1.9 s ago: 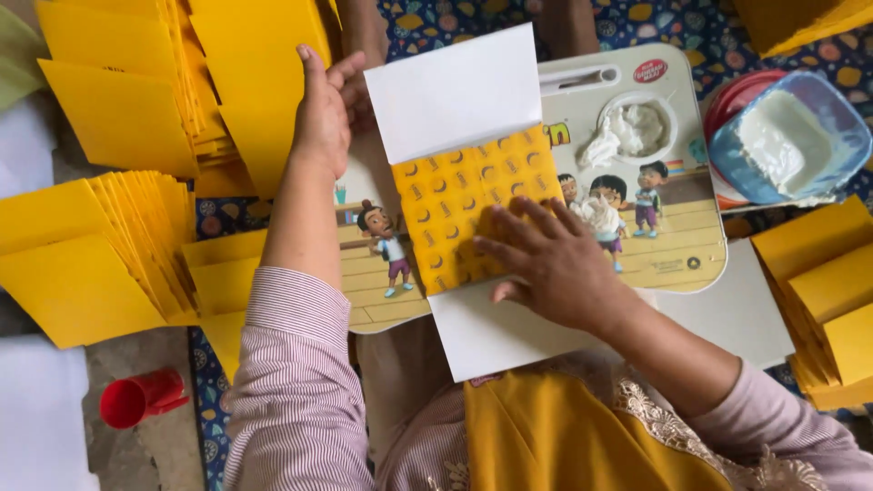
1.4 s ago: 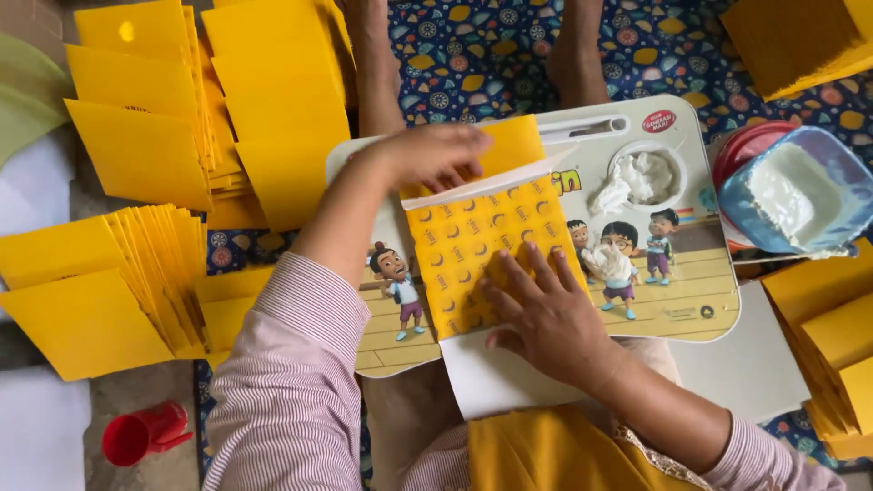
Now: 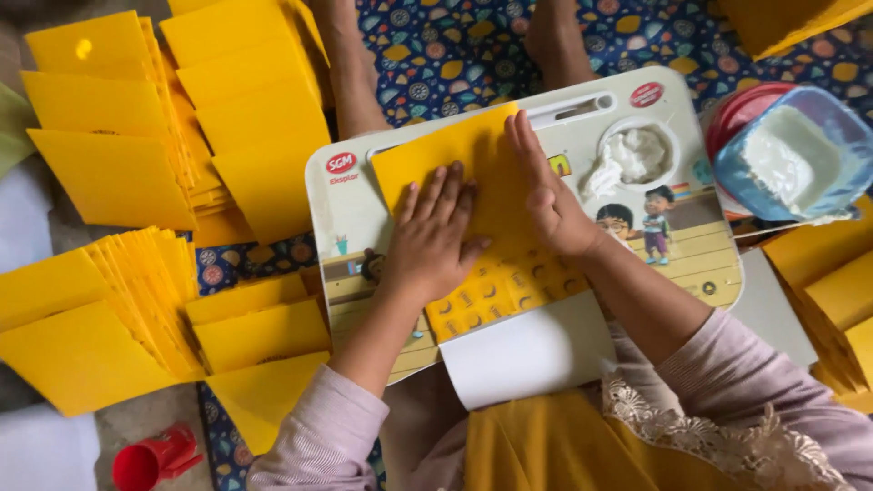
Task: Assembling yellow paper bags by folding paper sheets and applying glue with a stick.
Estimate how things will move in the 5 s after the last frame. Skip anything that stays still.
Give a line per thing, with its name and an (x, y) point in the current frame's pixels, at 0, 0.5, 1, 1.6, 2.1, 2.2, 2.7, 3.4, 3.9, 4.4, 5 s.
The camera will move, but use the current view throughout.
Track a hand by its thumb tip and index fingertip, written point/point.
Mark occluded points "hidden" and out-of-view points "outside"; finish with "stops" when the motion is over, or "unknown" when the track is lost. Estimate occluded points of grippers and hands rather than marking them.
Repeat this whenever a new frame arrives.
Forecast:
yellow and white folded paper sheet: (488, 245) (496, 261) (501, 258) (504, 253) (507, 250) (507, 249) (508, 248) (486, 239) stops
thin glue applicator stick: (775, 229) (775, 229) (815, 224) outside outside outside outside (682, 280) (656, 296) (656, 317) (652, 343)
left hand: (487, 234)/(469, 180) (493, 256)/(487, 194) (493, 253)/(489, 189) (491, 254)/(491, 191) (493, 255)/(492, 191) (493, 255)/(492, 191) (494, 255)/(491, 191) (492, 238)/(481, 177) stops
right hand: (541, 192)/(517, 118) outside (768, 240)/(773, 223) outside outside outside outside (692, 290)/(707, 275) (666, 297)/(680, 287) (668, 322)/(674, 315) (657, 343)/(661, 339)

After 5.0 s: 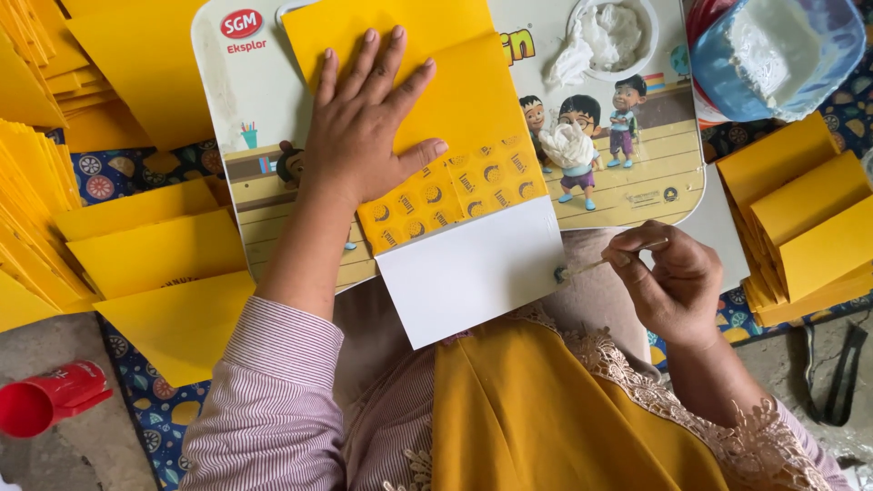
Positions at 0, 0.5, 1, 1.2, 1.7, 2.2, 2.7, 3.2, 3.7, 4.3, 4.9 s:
yellow and white folded paper sheet: (436, 143) (439, 141) (442, 141) (443, 139) (442, 140) (442, 136) (444, 141) (440, 137) (459, 155) (460, 164) (459, 151)
thin glue applicator stick: (611, 259) (612, 252) (613, 250) (610, 247) (601, 245) (603, 240) (639, 230) (653, 220) outside (872, 75) (871, 101)
left hand: (444, 137)/(428, 61) (446, 136)/(429, 61) (448, 135)/(431, 59) (448, 135)/(432, 58) (449, 137)/(432, 59) (450, 136)/(432, 57) (451, 138)/(433, 58) (450, 135)/(434, 57) (464, 142)/(443, 76) (367, 92)/(328, 70) (346, 54)/(343, 31)
right hand: (617, 259)/(623, 254) (621, 254)/(627, 243) (624, 249)/(630, 235) (622, 246)/(627, 232) (612, 240)/(619, 231) (614, 238)/(621, 229) (661, 215)/(665, 206) (685, 210)/(690, 201) outside outside outside

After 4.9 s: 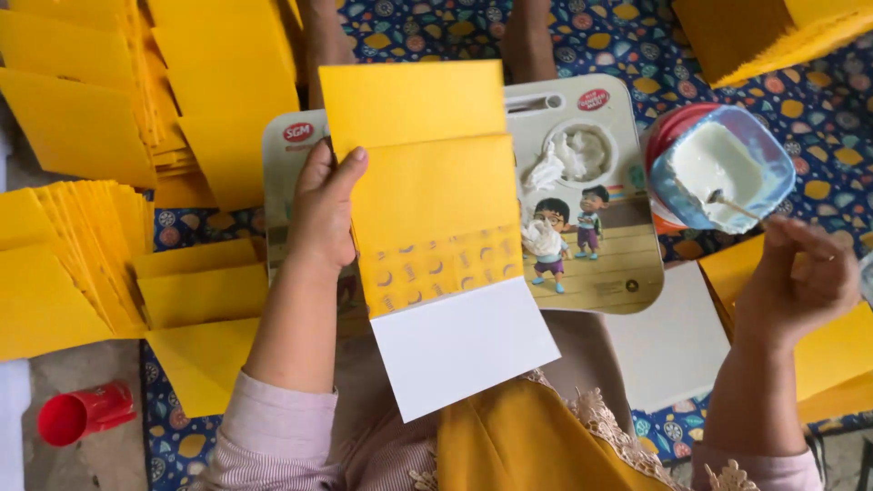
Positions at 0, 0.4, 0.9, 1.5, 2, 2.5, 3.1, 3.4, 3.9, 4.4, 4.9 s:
yellow and white folded paper sheet: (434, 229) (405, 188) (416, 186) (406, 189) (409, 198) (411, 199) (410, 203) (418, 201) stops
thin glue applicator stick: (761, 220) (768, 210) (753, 191) (697, 204) (430, 263) (409, 283) (435, 329) (482, 317) (581, 284) (480, 291) (476, 275)
left hand: (355, 156)/(356, 141) (332, 141)/(288, 108) (389, 271)/(381, 227) (399, 276)/(381, 224) (374, 253)/(374, 221) (375, 253)/(377, 222) (390, 258)/(376, 223) (389, 255)/(379, 225) (385, 254)/(381, 223) stops
right hand: (781, 216)/(792, 228) (776, 214)/(792, 223) (759, 194)/(777, 202) (723, 203)/(733, 194) (443, 263)/(445, 255) (416, 282)/(410, 276) (454, 336)/(439, 329) (492, 315)/(487, 317) (595, 283)/(603, 290) (489, 292)/(490, 297) (488, 275)/(487, 274)

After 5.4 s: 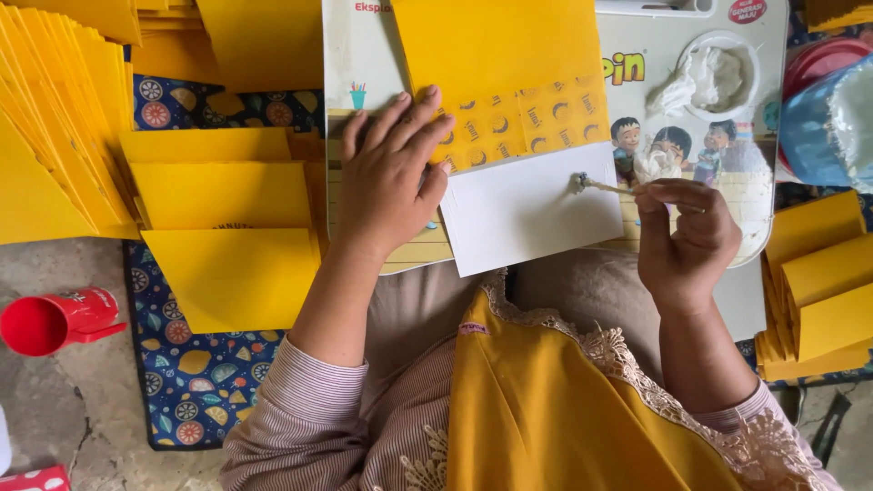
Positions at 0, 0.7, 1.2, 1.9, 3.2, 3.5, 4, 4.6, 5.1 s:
yellow and white folded paper sheet: (507, 85) (510, 80) (511, 82) (511, 81) (510, 69) (507, 66) (513, 73) (520, 86) (530, 73)
thin glue applicator stick: (636, 194) (641, 195) (643, 196) (646, 194) (717, 170) (685, 170) (690, 223) (620, 276) (869, 171)
left hand: (444, 159)/(446, 121) (442, 159)/(446, 118) (445, 158)/(447, 117) (445, 160)/(447, 118) (450, 160)/(451, 114) (470, 164)/(450, 109) (459, 153)/(452, 110) (453, 154)/(454, 117) (463, 155)/(470, 116)
right hand: (649, 196)/(660, 196) (657, 201)/(670, 199) (655, 200)/(671, 198) (657, 199)/(674, 197) (747, 178)/(770, 175) (698, 176)/(718, 177) (695, 223)/(733, 246) (634, 283)/(640, 282) (832, 195)/(830, 190)

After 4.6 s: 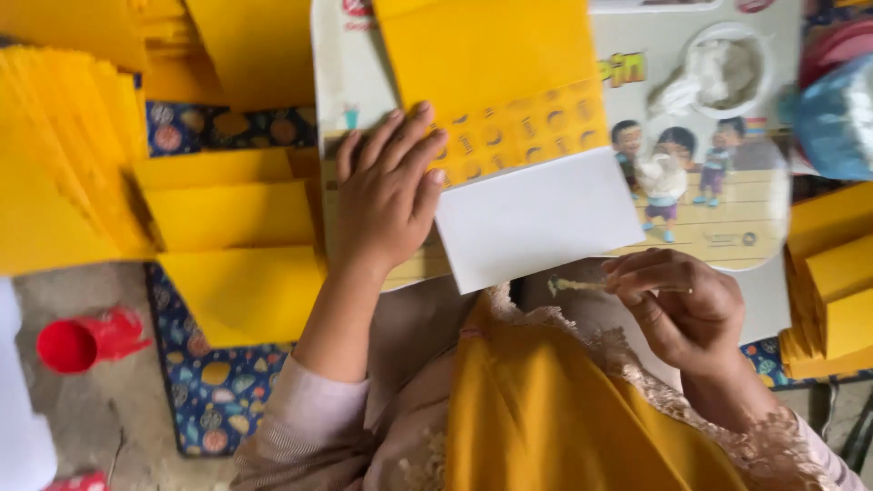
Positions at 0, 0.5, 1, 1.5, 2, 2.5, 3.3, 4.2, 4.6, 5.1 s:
yellow and white folded paper sheet: (502, 98) (511, 82) (512, 89) (507, 95) (507, 89) (503, 96) (511, 49) (498, 35) (488, 30) (501, 28)
thin glue applicator stick: (617, 286) outside (864, 178) (856, 177) (844, 183) stops
left hand: (438, 171)/(438, 133) (451, 170)/(456, 130) (453, 168)/(457, 128) (444, 172)/(449, 131) (446, 173)/(450, 130) (442, 170)/(445, 128) (447, 53)/(460, 35) (489, 141)/(435, 53) (498, 123)/(491, 25) (519, 97)/(498, 11)
right hand: (633, 293)/(638, 292) (855, 187)/(852, 183) (816, 210)/(844, 196) (810, 209)/(855, 190) (814, 218)/(866, 196) (607, 318)/(595, 312) (496, 208)/(502, 114) (544, 112)/(531, 23) (525, 130)/(532, 7) (702, 16)/outside

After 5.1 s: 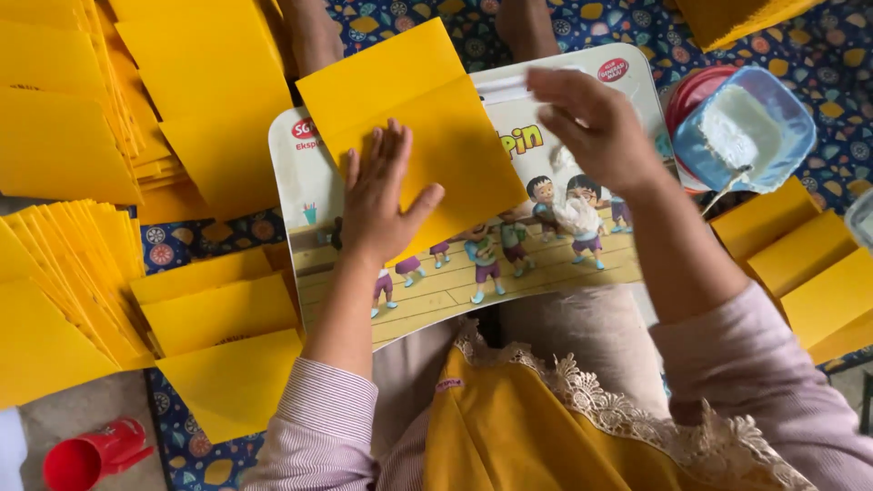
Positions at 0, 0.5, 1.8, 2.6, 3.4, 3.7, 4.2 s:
yellow and white folded paper sheet: (412, 142) (416, 151) (413, 157) (405, 158) (410, 160) (407, 158) (415, 158)
crumpled white tissue wad: (577, 215) (577, 215) (459, 151) (339, 211) (372, 226) (390, 190) (549, 103)
left hand: (434, 189)/(407, 131) (248, 175)/(298, 125) (236, 198)/(266, 143) (239, 198)/(277, 145) (274, 185)/(304, 141) (344, 176)/(347, 149) (358, 171)/(356, 154)
right hand: (548, 116)/(537, 75) (620, 129)/(613, 114) (479, 158)/(462, 150) (364, 217)/(351, 215) (393, 211)/(378, 211) (416, 179)/(406, 177) (563, 123)/(541, 107)

